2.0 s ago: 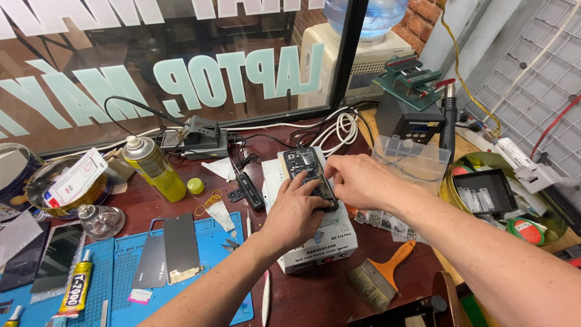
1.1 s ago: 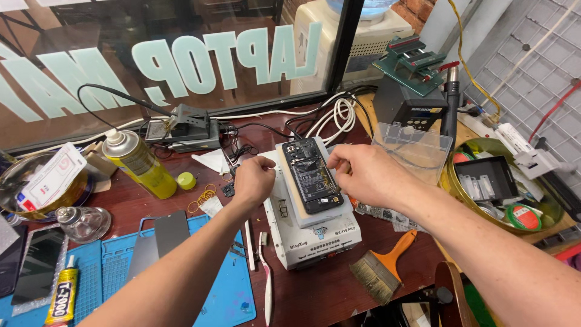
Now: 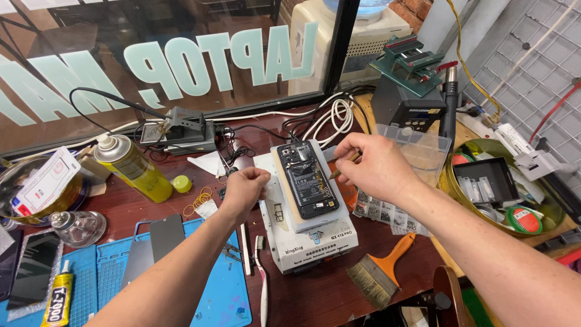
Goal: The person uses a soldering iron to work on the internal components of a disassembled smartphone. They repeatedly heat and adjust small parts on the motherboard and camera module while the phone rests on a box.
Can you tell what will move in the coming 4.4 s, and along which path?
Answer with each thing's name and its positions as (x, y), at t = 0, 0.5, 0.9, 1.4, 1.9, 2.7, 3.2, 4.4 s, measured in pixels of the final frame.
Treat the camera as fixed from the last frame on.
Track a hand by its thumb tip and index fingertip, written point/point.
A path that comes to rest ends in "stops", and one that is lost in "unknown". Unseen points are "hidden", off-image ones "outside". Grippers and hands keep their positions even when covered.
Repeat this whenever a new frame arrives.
gold precision screwdriver: (346, 166) (335, 152) (335, 145) (336, 155) (336, 159) (315, 181) hidden hidden
left hand: (268, 177)/(270, 179) (273, 159)/(281, 164) (278, 158)/(285, 164) (288, 165)/(297, 177) (289, 173)/(296, 184) (290, 220)/(304, 210) (291, 221)/(305, 211) (270, 188)/(266, 178)
right hand: (339, 163)/(337, 161) (330, 146)/(327, 143) (329, 138)/(327, 132) (332, 147)/(328, 142) (331, 153)/(326, 147) (313, 190)/(308, 180) (306, 199)/(299, 189) (306, 196)/(304, 180)

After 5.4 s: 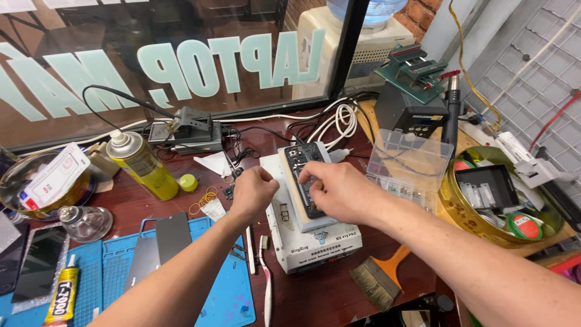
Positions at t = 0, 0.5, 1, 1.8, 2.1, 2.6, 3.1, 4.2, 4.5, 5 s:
gold precision screwdriver: hidden (325, 160) (331, 166) (314, 182) hidden hidden hidden hidden hidden (338, 172)
left hand: (272, 185)/(269, 185) (279, 180)/(283, 177) (287, 183)/(289, 180) (286, 218)/(306, 187) (289, 217)/(301, 181) (274, 179)/(274, 177) (278, 172)/(273, 170) (273, 175)/(276, 171) (276, 174)/(276, 173) (266, 172)/(264, 171)
right hand: (312, 189)/(302, 180) (322, 151)/(319, 142) (324, 162)/(319, 152) (314, 187)/(305, 178) (308, 189)/(306, 178) (311, 194)/(304, 177) (317, 189)/(311, 176) (311, 191)/(302, 184) (309, 192)/(307, 184) (331, 169)/(329, 162)

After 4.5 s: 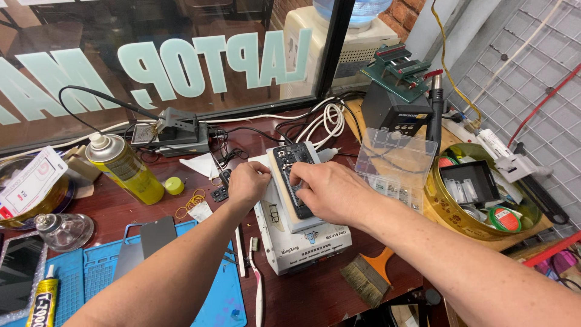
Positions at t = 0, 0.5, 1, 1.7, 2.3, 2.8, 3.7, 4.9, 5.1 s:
gold precision screwdriver: hidden (329, 171) (329, 156) (331, 162) (330, 162) (329, 166) (321, 180) hidden hidden
left hand: (267, 175)/(268, 173) (257, 173)/(255, 172) (279, 179)/(287, 168) (280, 178)/(285, 171) (280, 179)/(288, 171) (288, 186)/(289, 178) (292, 218)/(313, 183) (300, 219)/(310, 179) (301, 219)/(312, 188)
right hand: (300, 192)/(299, 184) (322, 168)/(320, 162) (322, 148)/(319, 139) (325, 154)/(320, 145) (323, 156)/(318, 145) (323, 162)/(319, 155) (319, 185)/(311, 179) (319, 192)/(312, 176) (317, 191)/(310, 176)

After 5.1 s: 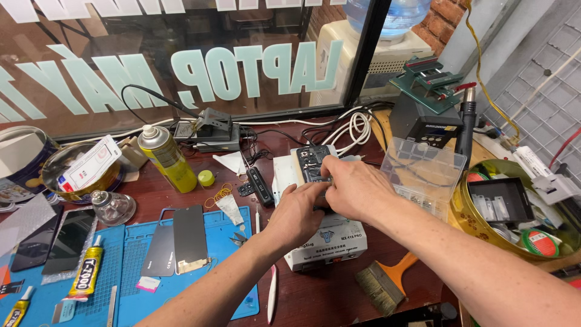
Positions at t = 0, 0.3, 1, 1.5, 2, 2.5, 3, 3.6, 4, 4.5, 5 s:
gold precision screwdriver: hidden hidden (293, 166) (300, 156) (331, 148) (333, 154) stops
left hand: (317, 215)/(330, 187) (316, 206)/(320, 181) (219, 181)/(219, 178) (227, 183)/(223, 183) (218, 189)/(221, 185) (234, 184)/(234, 181) (236, 186)/(236, 184) (233, 190)/(234, 187) (235, 191)/(232, 191) (230, 187)/(225, 186) (237, 190)/(234, 188)
right hand: (334, 188)/(329, 174) (334, 185)/(325, 174) (288, 164)/(291, 164) (297, 152)/(299, 152) (329, 144)/(331, 146) (332, 150)/(333, 152) stops

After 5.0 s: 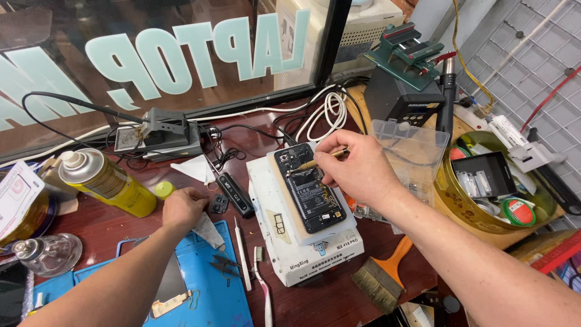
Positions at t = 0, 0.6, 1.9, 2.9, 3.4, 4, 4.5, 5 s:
gold precision screwdriver: (320, 161) (335, 164) (382, 181) (369, 193) (357, 163) (339, 181) (337, 190) (333, 194)
left hand: (206, 200)/(203, 198) (202, 184)/(199, 182) (317, 185)/(317, 175) (313, 200)/(314, 190) (315, 180)/(317, 163) (306, 228)/(331, 182) (307, 232)/(326, 185) (288, 220)/(307, 203)
right hand: (317, 157)/(318, 158) (331, 160)/(329, 152) (381, 176)/(376, 159) (367, 188)/(362, 174) (355, 164)/(346, 149) (345, 190)/(330, 180) (341, 197)/(327, 187) (335, 202)/(326, 190)

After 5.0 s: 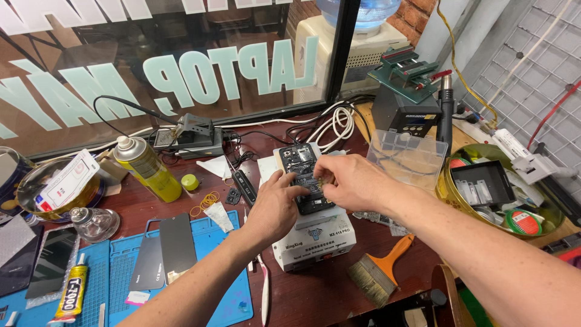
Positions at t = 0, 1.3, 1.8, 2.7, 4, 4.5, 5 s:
gold precision screwdriver: (325, 179) hidden (414, 173) (405, 187) (408, 135) (346, 104) (324, 102)
left hand: (289, 204)/(307, 192) (292, 204)/(308, 195) (313, 165)/(321, 159) (392, 202)/(396, 199) (371, 142)/(380, 141) (287, 135)/(309, 131) (283, 143)/(294, 148)
right hand: (326, 186)/(319, 176) (319, 181)/(319, 168) (413, 166)/(410, 163) (406, 180)/(404, 178) (416, 126)/(412, 120) (348, 98)/(341, 99) (321, 102)/(325, 82)

